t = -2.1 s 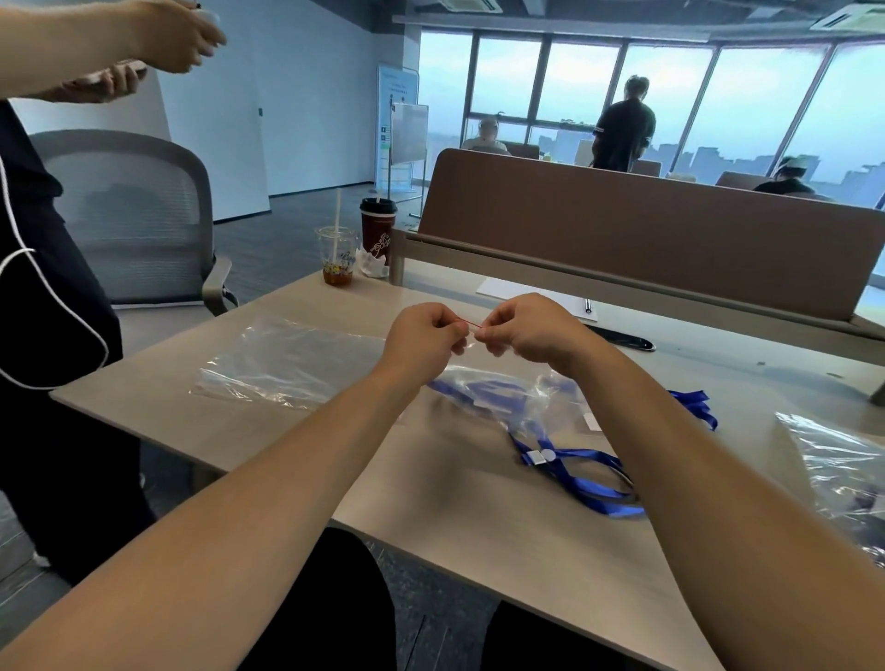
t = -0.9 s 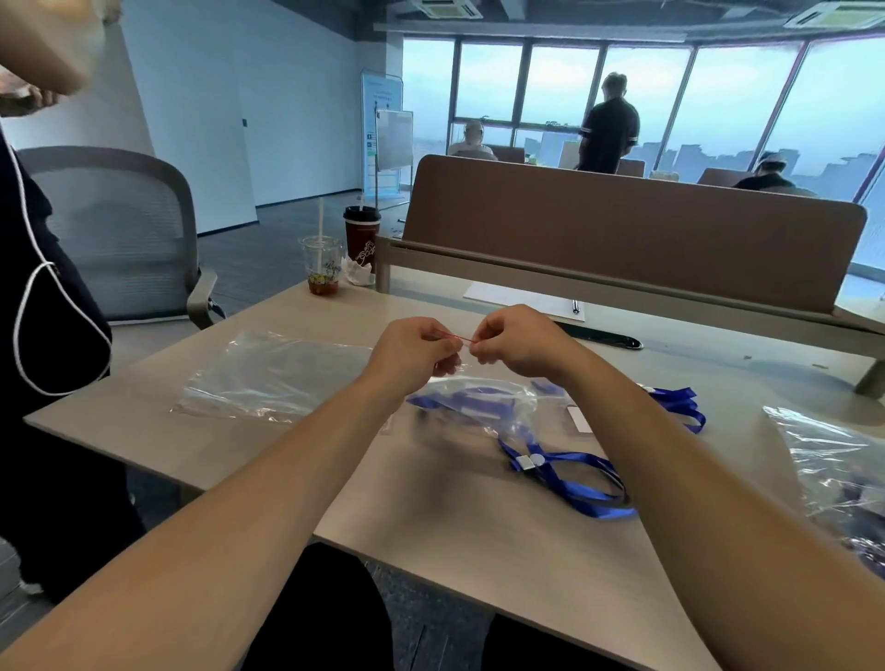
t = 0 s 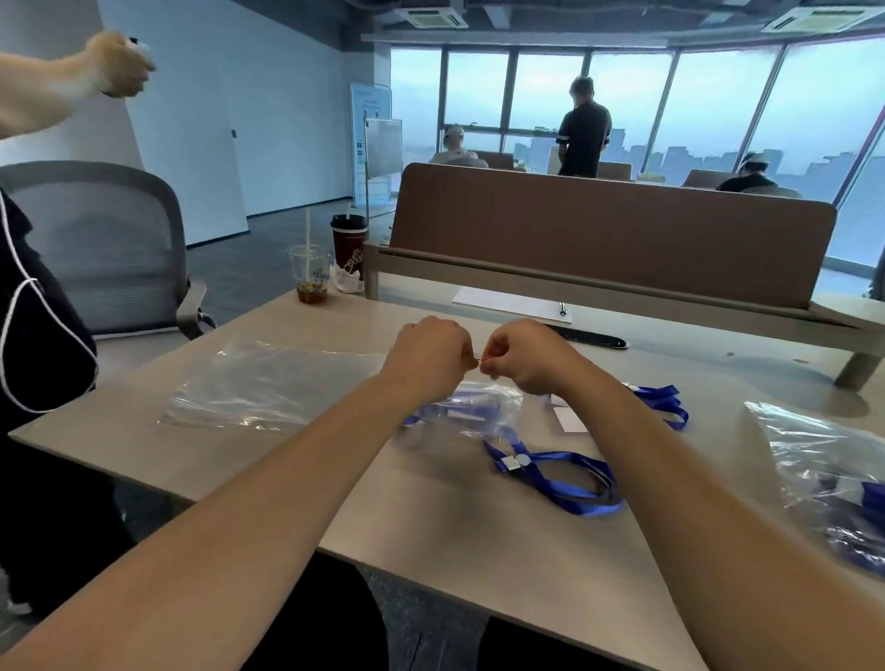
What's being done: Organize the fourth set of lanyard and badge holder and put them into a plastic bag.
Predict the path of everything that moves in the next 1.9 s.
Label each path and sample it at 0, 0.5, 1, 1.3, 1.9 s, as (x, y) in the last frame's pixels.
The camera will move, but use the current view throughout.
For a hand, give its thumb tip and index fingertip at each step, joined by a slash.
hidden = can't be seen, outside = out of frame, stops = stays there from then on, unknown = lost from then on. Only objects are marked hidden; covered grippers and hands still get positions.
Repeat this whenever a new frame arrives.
clear zip bag with a lanyard set inside: (463, 401) (468, 398) (474, 395) (468, 389) (486, 349)
left hand: (474, 350)/(470, 346) (462, 345)/(467, 350) (468, 342)/(468, 344) (427, 342)/(419, 338) (420, 293)/(425, 300)
right hand: (483, 364)/(481, 364) (525, 360)/(524, 364) (541, 351)/(541, 362) (549, 345)/(550, 350) (568, 319)/(571, 308)

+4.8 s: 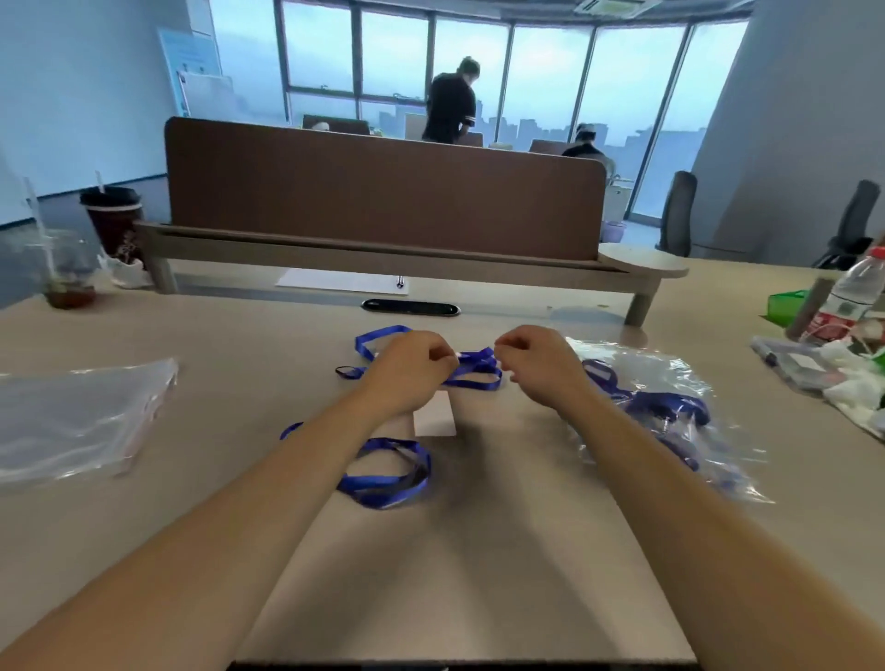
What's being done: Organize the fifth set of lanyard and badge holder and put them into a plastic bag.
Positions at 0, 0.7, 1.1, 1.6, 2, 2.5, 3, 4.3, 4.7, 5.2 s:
clear badge holder with white card: (394, 398) (394, 398) (420, 402) (424, 396) (389, 384) (358, 365) (350, 355) (351, 330) (369, 373) (381, 387)
blue lanyard with clip: (384, 339) (384, 339) (384, 339) (384, 339) (384, 339) (409, 352) (427, 379) (470, 399) (441, 413) (444, 415)
left hand: (451, 354)/(454, 360) (388, 384)/(391, 392) (389, 389)/(394, 392) (396, 383)/(389, 362) (360, 364)/(357, 363) (328, 347)/(328, 335) (320, 337)/(320, 326) (315, 317)/(320, 301) (337, 335)/(342, 323) (367, 363)/(357, 337)
right hand: (498, 347)/(491, 350) (397, 409)/(445, 405) (412, 421)/(455, 405) (445, 379)/(439, 368) (412, 359)/(408, 356) (427, 374)/(427, 372) (438, 341)/(441, 344) (400, 292)/(405, 298) (387, 337)/(384, 337) (380, 343)/(384, 340)

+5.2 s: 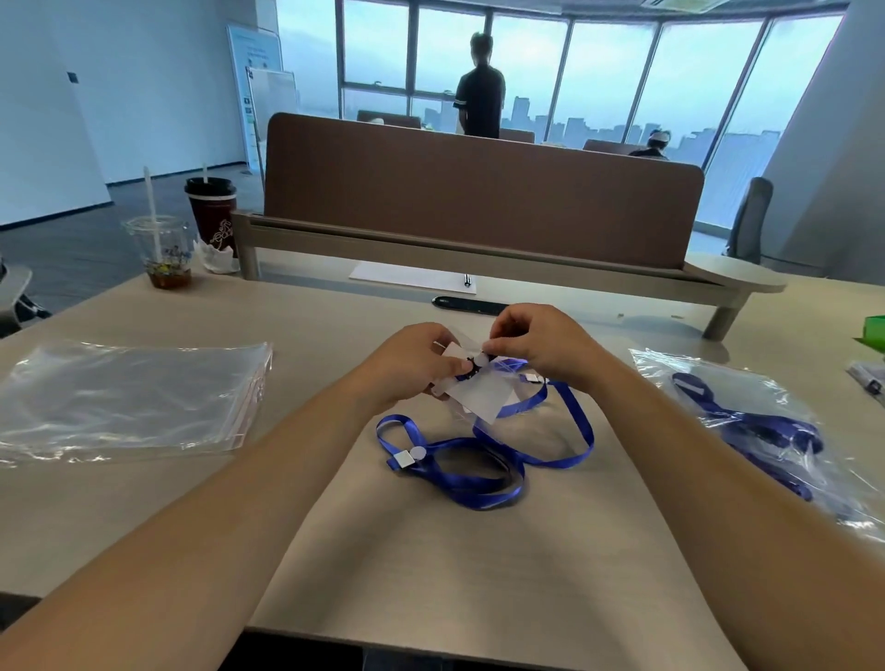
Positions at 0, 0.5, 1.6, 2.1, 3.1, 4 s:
clear badge holder with white card: (478, 386) (455, 325) (482, 387) (442, 342) (459, 368) (366, 367)
blue lanyard with clip: (546, 419) (506, 417) (514, 353) (484, 371) (463, 365) (365, 367)
left hand: (470, 362)/(457, 335) (429, 299)/(420, 296) (464, 352)/(474, 336) (434, 318)/(438, 305) (448, 357)/(464, 344) (321, 381)/(322, 351)
right hand: (484, 343)/(487, 339) (496, 377)/(484, 367) (505, 322)/(498, 314) (490, 378)/(471, 377) (476, 340)/(464, 367) (383, 365)/(380, 367)

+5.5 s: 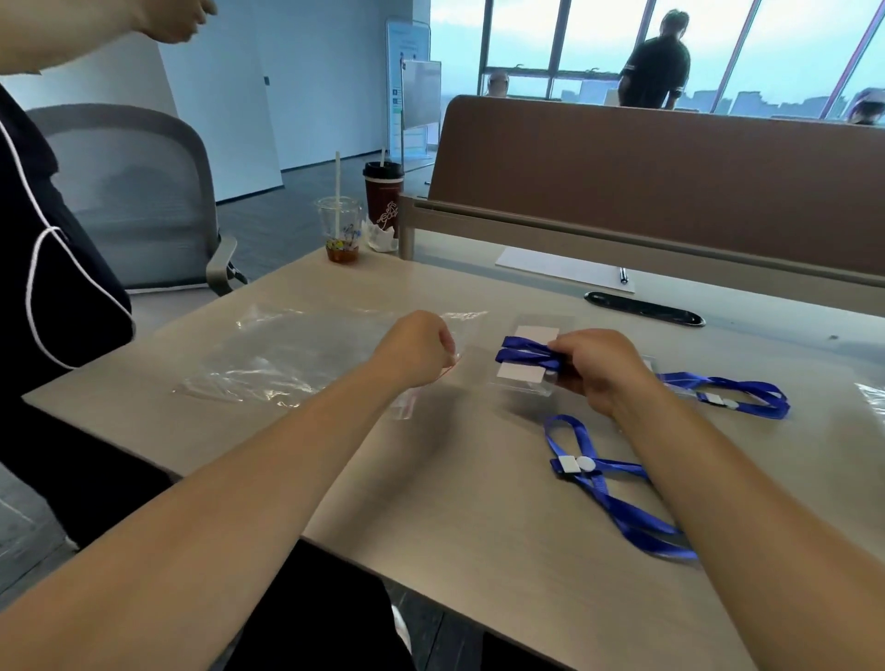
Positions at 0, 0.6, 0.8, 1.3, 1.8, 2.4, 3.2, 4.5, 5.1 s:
clear badge holder with white card: (528, 357) (579, 399) (577, 402) (569, 383) (565, 391) (568, 383) (550, 389) (533, 364) (540, 367)
blue lanyard with clip: (530, 354) (581, 396) (578, 399) (574, 379) (568, 388) (571, 381) (555, 382) (536, 366) (552, 370)
clear zip bag with red seal line: (362, 353) (460, 359) (464, 359) (473, 354) (477, 363) (488, 367) (503, 362) (537, 353) (555, 344)
left hand: (449, 355)/(451, 355) (511, 381)/(519, 380) (513, 381)/(521, 378) (523, 356)/(528, 368) (527, 356)/(535, 364) (542, 371)/(547, 374) (539, 359)/(546, 362) (499, 319)/(496, 321) (510, 293)/(511, 301)
right hand: (552, 350)/(545, 353) (600, 387)/(594, 390) (596, 389)/(593, 391) (597, 379)/(595, 379) (588, 383)/(593, 390) (578, 370)/(582, 373) (580, 375)/(582, 389) (626, 342)/(605, 341) (646, 313)/(656, 289)

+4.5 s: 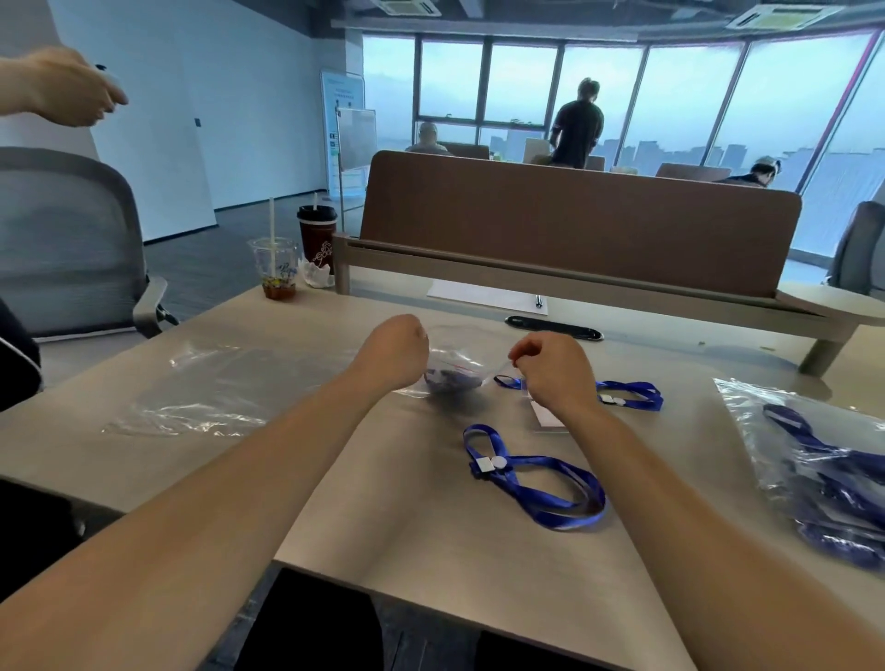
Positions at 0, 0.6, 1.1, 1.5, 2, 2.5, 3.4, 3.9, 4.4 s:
clear badge holder with white card: (451, 378) (455, 379) (455, 385) (457, 397) (451, 402) (443, 402) stops
blue lanyard with clip: (454, 379) (464, 381) (466, 386) (472, 393) (467, 395) stops
clear zip bag with red seal line: (449, 367) (460, 357) (462, 353) (463, 382) (463, 393) stops
left hand: (418, 341)/(417, 343) (424, 317)/(425, 324) (406, 305)/(417, 313) (419, 343)/(425, 353) (425, 354)/(427, 361) (422, 349)/(427, 353) (430, 351)/(420, 357) (430, 359)/(431, 365) (430, 357)/(422, 338)
right hand: (525, 354)/(508, 354) (535, 329)/(543, 309) (542, 313)/(535, 322) (511, 365)/(519, 351) (474, 369)/(472, 366) (444, 359)/(442, 359) (458, 365)/(453, 365) (457, 365)/(454, 368) (482, 374)/(479, 373)

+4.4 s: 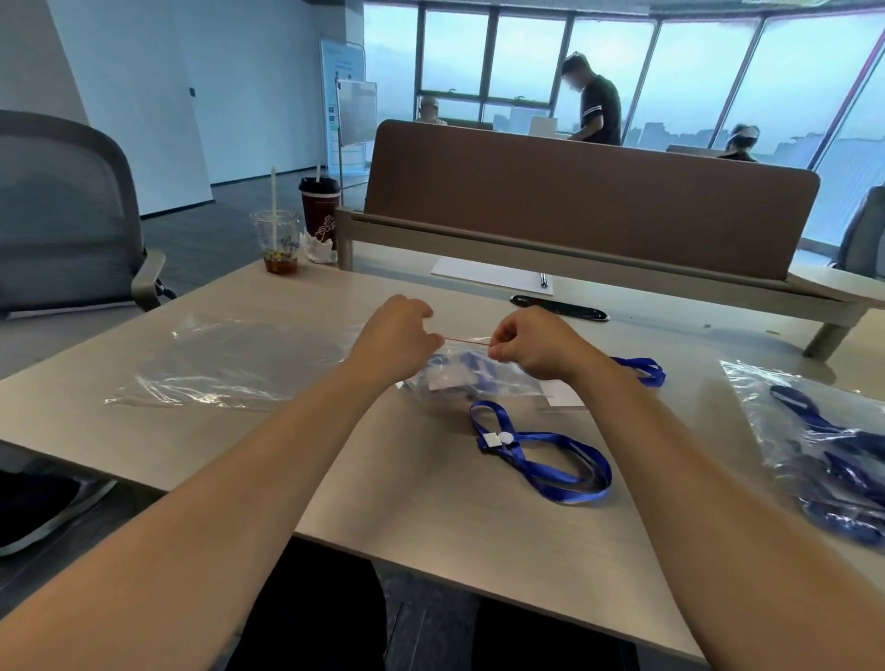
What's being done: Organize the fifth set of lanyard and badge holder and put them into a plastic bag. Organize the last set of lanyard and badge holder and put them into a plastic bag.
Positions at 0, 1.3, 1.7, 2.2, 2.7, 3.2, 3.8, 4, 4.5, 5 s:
clear badge holder with white card: (451, 375) (447, 372) (445, 371) (450, 354) (636, 370) outside (839, 452) (845, 454) (882, 448) (882, 448)
blue lanyard with clip: (470, 371) (471, 370) (471, 368) (475, 350) (692, 371) outside outside outside outside outside
clear zip bag with red seal line: (466, 368) (463, 362) (457, 350) (475, 295) (692, 283) outside (874, 438) (874, 444) outside outside
left hand: (438, 331)/(430, 313) (433, 329)/(423, 332) (385, 309)/(382, 316) (405, 248)/(413, 244) (611, 184)/(616, 200) (872, 230)/(868, 236) (830, 365)/(804, 333) (824, 374)/(811, 363) (817, 357)/(801, 353) (600, 344)/(599, 351)
right hand: (491, 349)/(487, 349) (526, 332)/(522, 337) (517, 338)/(527, 323) (548, 259)/(543, 266) (815, 204)/(798, 215) outside outside outside outside/(874, 353) (669, 353)/(662, 362)

